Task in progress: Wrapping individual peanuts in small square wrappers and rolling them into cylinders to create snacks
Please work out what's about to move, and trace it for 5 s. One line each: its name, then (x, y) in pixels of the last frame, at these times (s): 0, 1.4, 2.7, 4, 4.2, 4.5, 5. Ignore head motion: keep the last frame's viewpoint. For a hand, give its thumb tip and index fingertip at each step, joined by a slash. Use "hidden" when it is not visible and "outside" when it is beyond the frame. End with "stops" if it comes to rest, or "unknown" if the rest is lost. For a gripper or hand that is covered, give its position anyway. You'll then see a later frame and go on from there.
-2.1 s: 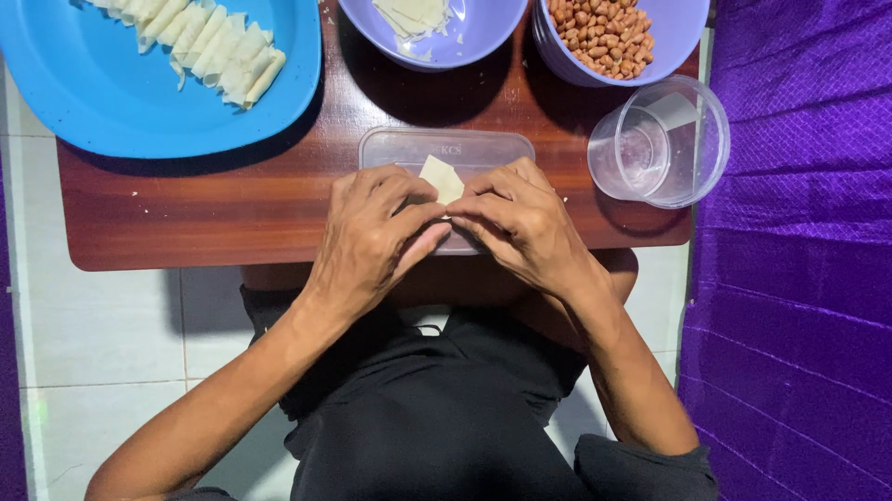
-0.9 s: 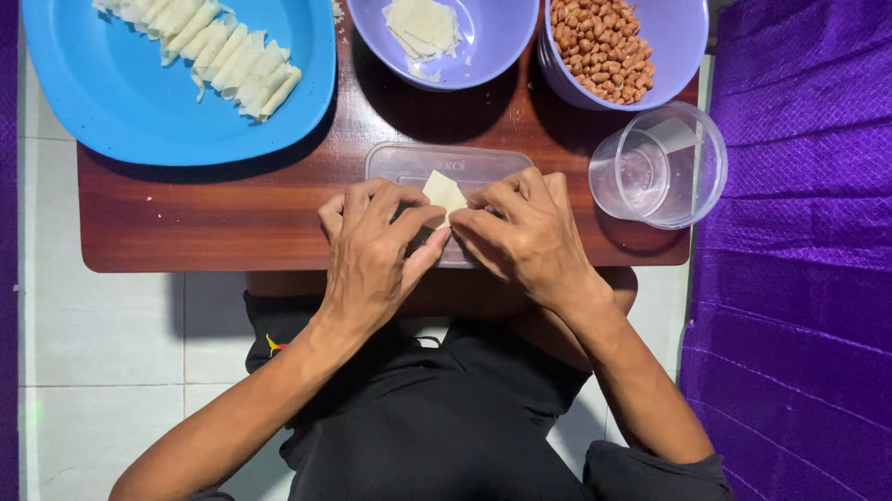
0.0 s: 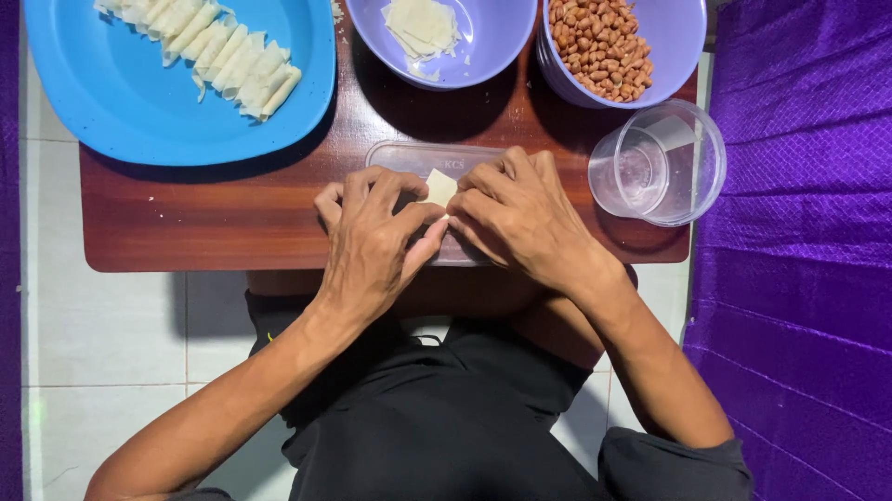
left hand: (442, 220)/(435, 219) (433, 214)/(430, 208) (437, 208)/(432, 206) (436, 203)/(431, 202) stops
right hand: (457, 221)/(464, 213) (456, 206)/(454, 204) (464, 207)/(463, 202) (450, 202)/(447, 202) (447, 200)/(446, 200) (461, 213)/(460, 205) (457, 200)/(453, 197)

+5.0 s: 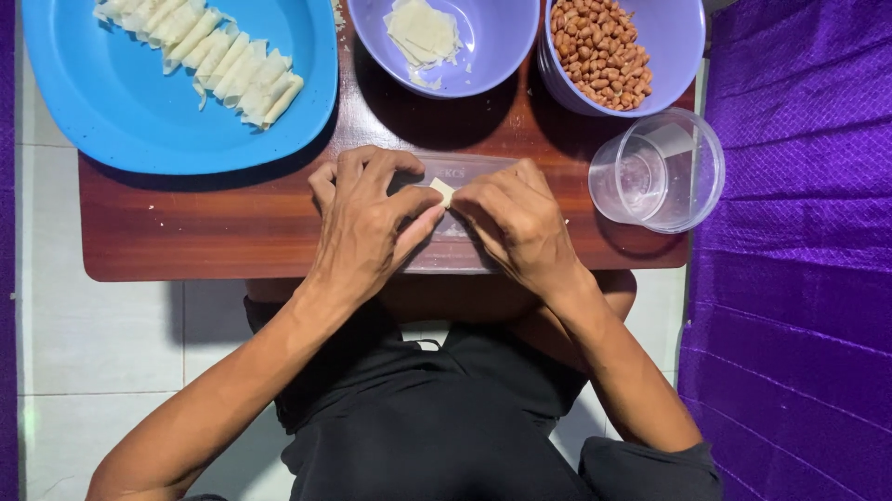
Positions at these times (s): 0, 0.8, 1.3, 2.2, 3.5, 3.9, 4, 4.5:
small pale square pastry wrapper: (443, 193) (442, 192) (440, 193) (433, 186) (505, 212) (504, 219) (500, 217) (490, 210)
left hand: (440, 208)/(436, 206) (442, 206)/(434, 203) (435, 202)/(436, 196) (441, 205)/(448, 188) (506, 221)/(517, 204) (508, 230)/(519, 215) (507, 230)/(516, 214) (492, 219)/(503, 203)
right hand: (460, 207)/(456, 205) (457, 201)/(452, 201) (452, 201)/(448, 193) (460, 199)/(453, 190) (556, 271)/(524, 203) (563, 275)/(521, 216) (555, 272)/(516, 215) (504, 262)/(532, 219)

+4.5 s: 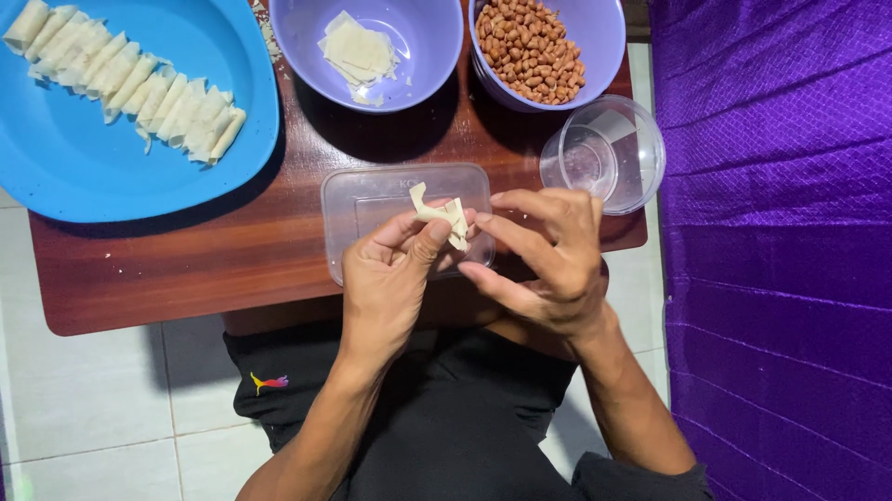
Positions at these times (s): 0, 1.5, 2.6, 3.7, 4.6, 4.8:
small pale square pastry wrapper: (442, 216) (426, 221) (301, 235) (222, 136) hidden hidden
left hand: (444, 224)/(455, 207) (453, 235)/(444, 205) (318, 238)/(323, 241) (215, 153)/(203, 133) (223, 138)/(214, 111) (313, 87)/(324, 52)
right hand: (462, 263)/(480, 219) (456, 237)/(447, 222) (312, 253)/(308, 237) (201, 119)/(225, 130) (404, 96)/(398, 85) (448, 159)/(428, 135)

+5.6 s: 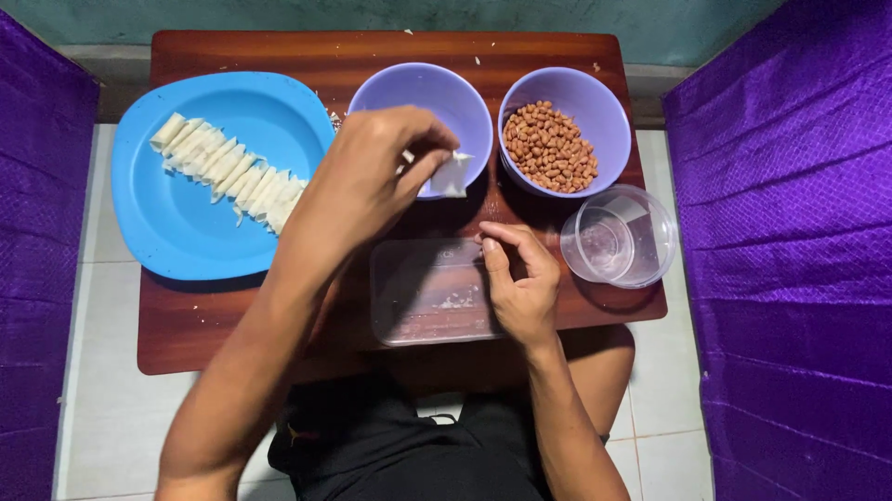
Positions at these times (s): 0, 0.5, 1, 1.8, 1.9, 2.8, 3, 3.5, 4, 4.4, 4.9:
small pale ragged pastry wrapper: (450, 174) (458, 281) (447, 292) (448, 295) (448, 291) stops
left hand: (446, 157)/(453, 150) (449, 278)/(450, 238) (447, 279)/(448, 273) (443, 278)/(454, 284) (438, 273)/(450, 281) (435, 302)/(436, 289) (437, 301)/(431, 298) (435, 305)/(429, 302) (445, 303)/(427, 301) (532, 152)/(538, 141) (511, 162)/(538, 141)
right hand: (490, 240)/(482, 225) (473, 276)/(488, 243) (454, 281)/(463, 253) (448, 283)/(449, 272) (449, 283)/(448, 273) (452, 301)/(452, 285) (453, 300)/(448, 284) (457, 296)/(459, 276) (464, 283)/(468, 266) (520, 175)/(524, 116) (560, 136)/(548, 117)

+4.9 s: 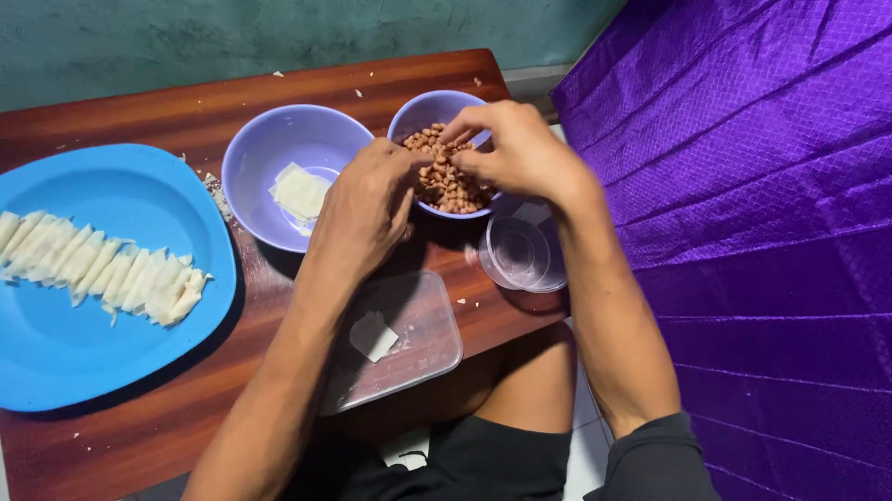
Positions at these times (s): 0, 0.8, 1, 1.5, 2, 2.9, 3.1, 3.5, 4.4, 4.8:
left hand: (412, 191)/(433, 166) (415, 179)/(436, 164) (419, 175)/(435, 163) (435, 181)/(445, 166) (363, 359)/(359, 345) (368, 361)/(367, 355) (376, 365)/(371, 353) (377, 357)/(367, 350) stops
right hand: (455, 155)/(440, 139) (481, 173)/(478, 161) (465, 162)/(469, 160) (465, 190)/(459, 195) (392, 356)/(389, 349) (380, 362)/(378, 350) (380, 360)/(380, 349) (381, 356)/(381, 349) (378, 350)/(379, 341) (377, 348)/(377, 338)

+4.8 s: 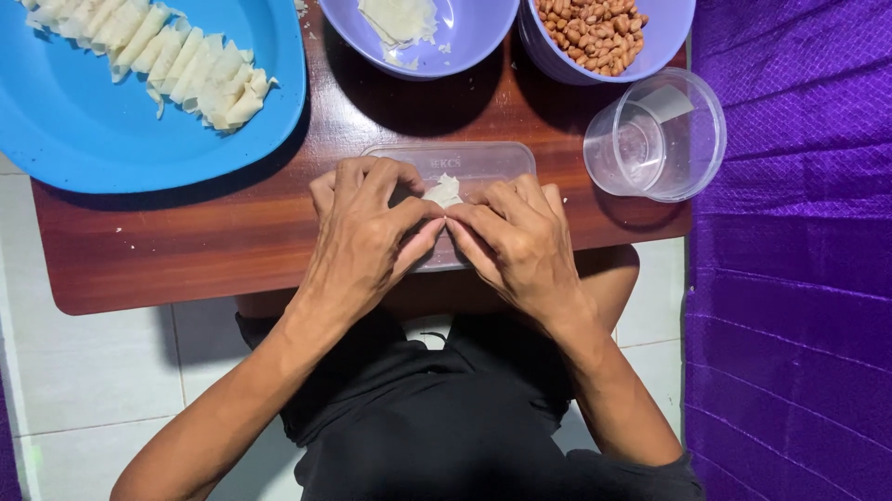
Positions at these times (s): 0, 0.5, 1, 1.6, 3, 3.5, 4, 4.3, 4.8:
small pale ragged pastry wrapper: (443, 195) (446, 192) (446, 190) (449, 187) (468, 223) (445, 204) (425, 193) stops
left hand: (443, 223)/(435, 214) (443, 219)/(433, 210) (445, 216)/(435, 207) (445, 211)/(435, 199) (471, 249)/(480, 219) (429, 202)/(436, 168) (417, 191)/(419, 143) (421, 203)/(431, 156) (411, 173)/(421, 149)
right hand: (448, 219)/(450, 208) (448, 221)/(451, 208) (452, 212)/(456, 202) (450, 209)/(456, 203) (480, 243)/(485, 233) (454, 227)/(458, 206) (475, 218)/(469, 206) (459, 249)/(456, 235) (505, 146)/(491, 127)

